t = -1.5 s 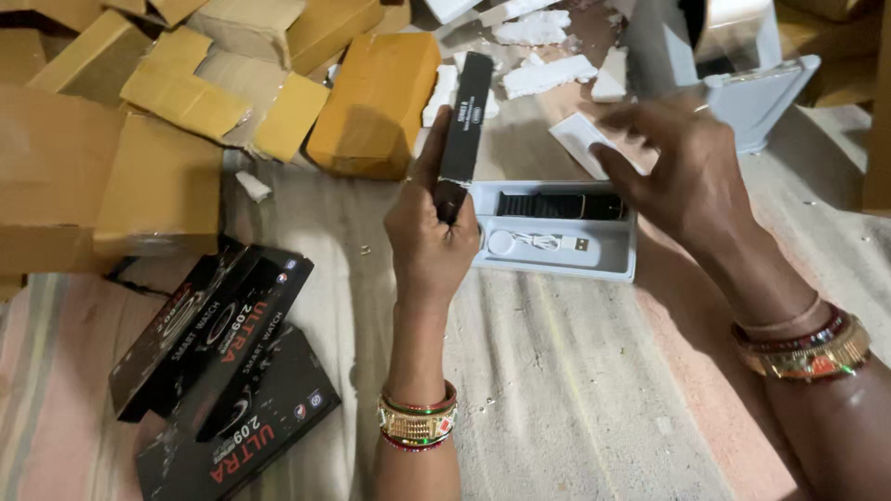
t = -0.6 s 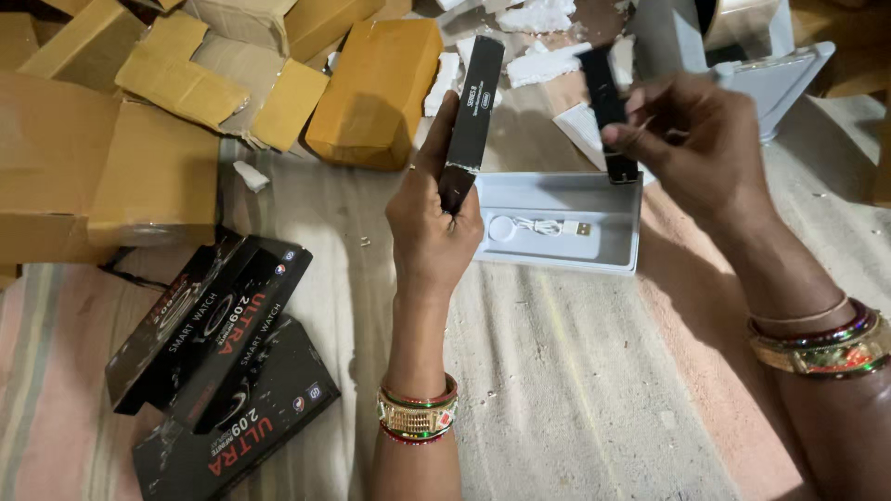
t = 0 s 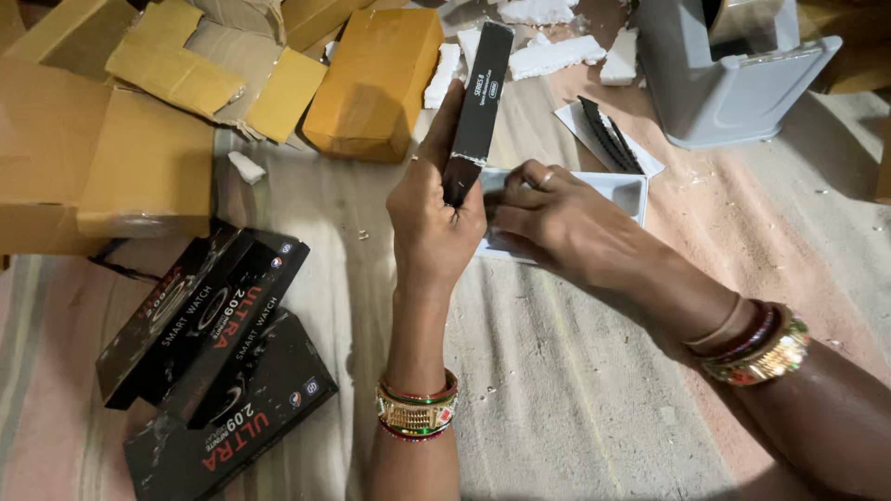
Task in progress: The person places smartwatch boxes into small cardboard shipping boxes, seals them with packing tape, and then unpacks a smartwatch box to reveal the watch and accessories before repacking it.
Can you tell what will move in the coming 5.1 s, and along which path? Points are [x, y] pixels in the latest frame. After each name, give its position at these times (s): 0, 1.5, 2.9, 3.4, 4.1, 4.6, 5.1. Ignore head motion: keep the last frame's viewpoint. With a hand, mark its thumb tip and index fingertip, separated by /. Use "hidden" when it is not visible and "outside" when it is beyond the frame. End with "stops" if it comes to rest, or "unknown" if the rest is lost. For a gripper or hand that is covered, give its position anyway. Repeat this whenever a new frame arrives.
black ULTRA smartwatch box lid: [479, 107] [469, 108] [441, 117] [444, 112] [436, 108] [464, 108] [443, 107]
white smartwatch box tray: [557, 212] [549, 185] [550, 189] [550, 189] [521, 160] [524, 194] [542, 194]
smartwatch body: hidden hidden [689, 99] [689, 211] stops
white USB charging cable: [566, 213] [566, 213] [566, 213] [566, 213] [566, 213] [511, 224] [700, 19]
left hand: [465, 159]/[446, 90] [464, 165]/[436, 101] [436, 172]/[417, 102] [442, 169]/[417, 98] [436, 164]/[408, 101] [451, 160]/[429, 88] [434, 160]/[412, 95]
right hand: [511, 243]/[501, 223] [456, 236]/[468, 197] [741, 13]/[633, 19] [651, 126]/[630, 107] [608, 107]/[596, 82] [537, 223]/[546, 222] [699, 31]/[691, 40]

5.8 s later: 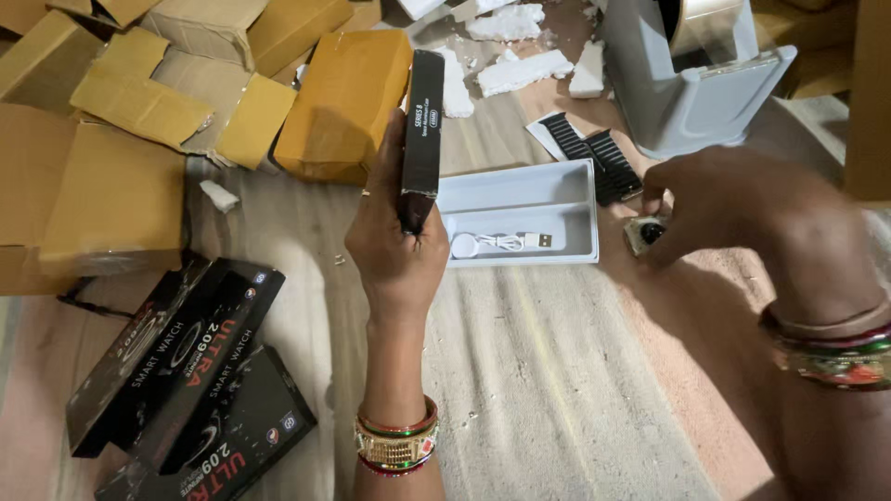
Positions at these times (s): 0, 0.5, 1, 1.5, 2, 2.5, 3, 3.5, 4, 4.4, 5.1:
black ULTRA smartwatch box lid: [422, 134] [426, 139] [428, 139] [451, 136] [446, 138] [439, 136] [450, 137] [448, 136] [443, 140] [455, 141] [446, 144]
white smartwatch box tray: [508, 214] [508, 214] [508, 214] [508, 214] [508, 214] [508, 214] [508, 214] [508, 214] [546, 239] [530, 242] [530, 242]
smartwatch body: [646, 234] [653, 116] [610, 133] [489, 221] [480, 240] [483, 204] [483, 246] [481, 249] [472, 252] hidden hidden
left hand: [416, 176]/[389, 119] [416, 183]/[393, 122] [419, 182]/[396, 119] [445, 193]/[423, 130] [451, 193]/[418, 125] [440, 195]/[406, 131] [445, 195]/[421, 127] [437, 199]/[417, 126] [431, 199]/[414, 130] [438, 187]/[418, 128] [434, 193]/[415, 130]
right hand: [647, 268]/[653, 211] [641, 165]/[629, 126] [607, 116]/[578, 101] [490, 210]/[501, 199] [471, 231]/[471, 217] [481, 189]/[481, 171] [478, 246]/[467, 225] [482, 257]/[489, 250] [552, 197]/[542, 185] [611, 127]/[608, 114] [587, 174]/[617, 159]

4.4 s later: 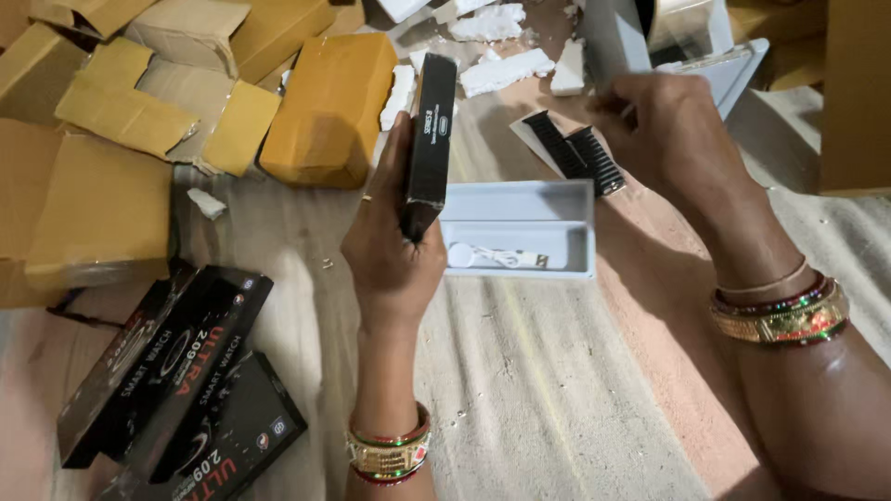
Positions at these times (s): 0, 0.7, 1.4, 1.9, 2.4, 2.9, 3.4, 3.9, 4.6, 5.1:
black ribbed watch strap: [555, 145] [557, 135] [546, 151] [538, 163] [483, 206] [501, 217] stops
black watch strap with buckle: [596, 160] [596, 160] [596, 160] [578, 134] [580, 130] [590, 136] [589, 126] [587, 80] [518, 172] [487, 214]
white folded paper leaflet: [537, 142] [540, 136] [574, 71] [527, 168] [523, 160] [541, 162] [541, 159] [567, 108] [575, 120] [575, 120]
left hand: [417, 186]/[391, 127] [413, 192]/[389, 129] [414, 194]/[392, 128] [412, 199]/[391, 127] [411, 202]/[390, 131] [410, 196]/[389, 125] [409, 202]/[389, 130] [412, 200]/[390, 132] stops
right hand: [592, 119]/[588, 106] [572, 167]/[601, 151] [608, 96]/[622, 93] [580, 180]/[587, 160] [535, 195]/[533, 187] [593, 161]/[592, 146] [618, 135]/[616, 106] [625, 81]/[649, 45] [568, 150]/[557, 112] [530, 212]/[507, 194]

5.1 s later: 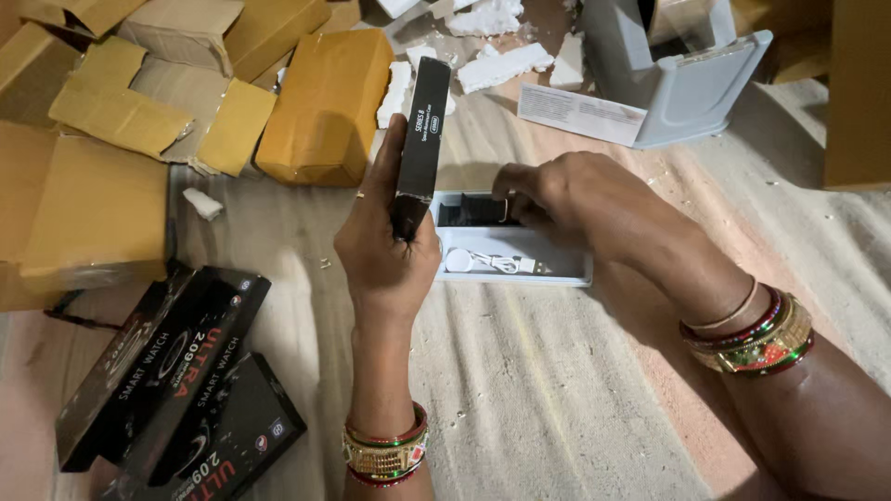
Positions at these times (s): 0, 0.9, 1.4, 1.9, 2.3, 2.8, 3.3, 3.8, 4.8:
black ULTRA smartwatch box lid: [422, 139] [423, 141] [444, 145] [479, 230] [494, 236] [487, 235] [487, 242] [486, 192] [500, 183]
white smartwatch box tray: [503, 238] [503, 238] [503, 238] [503, 238] [522, 255] hidden hidden hidden hidden
white folded paper leaflet: [581, 114] [494, 226] [497, 235] hidden hidden hidden hidden hidden hidden
left hand: [411, 192]/[386, 123] [417, 193]/[391, 125] [432, 193]/[413, 121] [526, 265]/[543, 184] [462, 221]/[423, 206] [465, 236]/[412, 219] [498, 272]/[395, 202] [421, 197]/[409, 190] outside
right hand: [528, 207]/[505, 189] [525, 214]/[516, 204] [514, 257]/[493, 222] [608, 147]/[606, 132] [569, 200]/[581, 181] [551, 228]/[557, 199] [561, 262]/[567, 214] [541, 172]/[535, 127] [521, 189]/[518, 161]

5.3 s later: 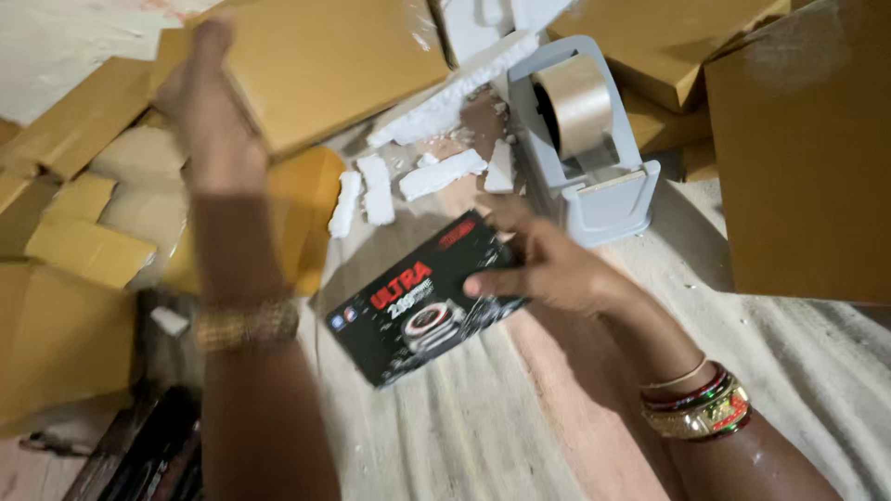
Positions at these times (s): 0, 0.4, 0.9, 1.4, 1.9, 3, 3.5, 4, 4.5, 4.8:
black ULTRA smartwatch box lid: [425, 298] [582, 247] [495, 243] [508, 202] [574, 200] [536, 237] [512, 231] [458, 273] [392, 312] [415, 336]
small brown cardboard shipping box: [331, 63] [310, 332] [323, 393] [345, 395] [339, 369] [343, 368] [346, 372] [350, 380] [346, 357] [373, 364]
left hand: [210, 32]/[237, 32] [201, 342]/[192, 328] [425, 382]/[393, 296] [438, 380]/[372, 283] [442, 330]/[325, 269] [451, 348]/[355, 251] [454, 362]/[360, 249] [465, 374]/[383, 257] [451, 360]/[333, 253] [474, 382]/[361, 270]
right hand: [476, 284]/[470, 252] [648, 168]/[634, 163] [561, 197]/[565, 186] [592, 185]/[597, 174] [731, 217]/[741, 204] [577, 213]/[607, 183] [577, 192]/[587, 177] [499, 239]/[511, 203] [459, 324]/[447, 245] [463, 294]/[460, 232]

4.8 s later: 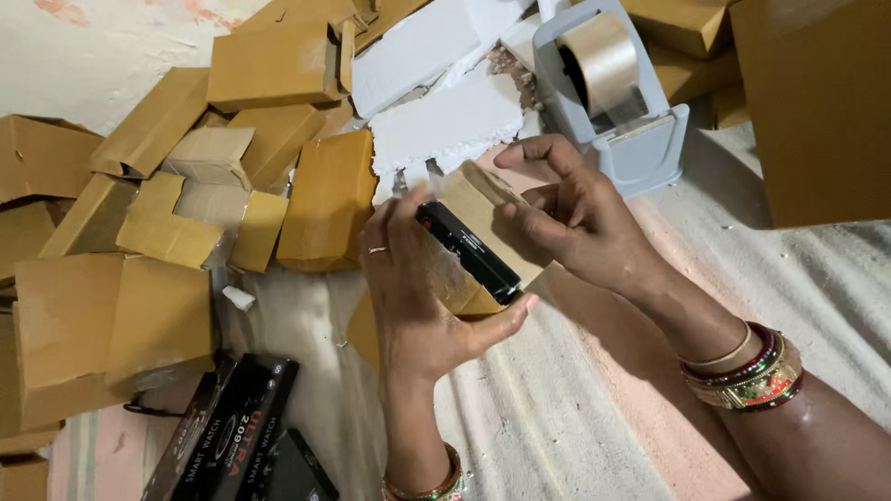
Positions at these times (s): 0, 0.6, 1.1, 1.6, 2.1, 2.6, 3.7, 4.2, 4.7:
small brown cardboard shipping box: [434, 283] [430, 283] [429, 287] [427, 284] [445, 296] [478, 258] [490, 246] stops
strip of clear packing tape: hidden hidden hidden hidden hidden hidden [646, 107] [645, 112] [649, 132]
left hand: [524, 294]/[421, 192] [527, 293]/[420, 199] [513, 293]/[437, 188] [489, 308]/[409, 196] [432, 329]/[407, 291] [479, 290]/[433, 233] [533, 286]/[485, 217] [532, 277]/[483, 210] [531, 277]/[481, 204]
right hand: [508, 219]/[501, 165] [488, 255]/[488, 226] [482, 256]/[479, 253] [482, 262]/[465, 237] [496, 242]/[486, 214] [541, 222]/[529, 173] [691, 97]/[679, 85] [688, 96]/[693, 100] [654, 138]/[657, 148]

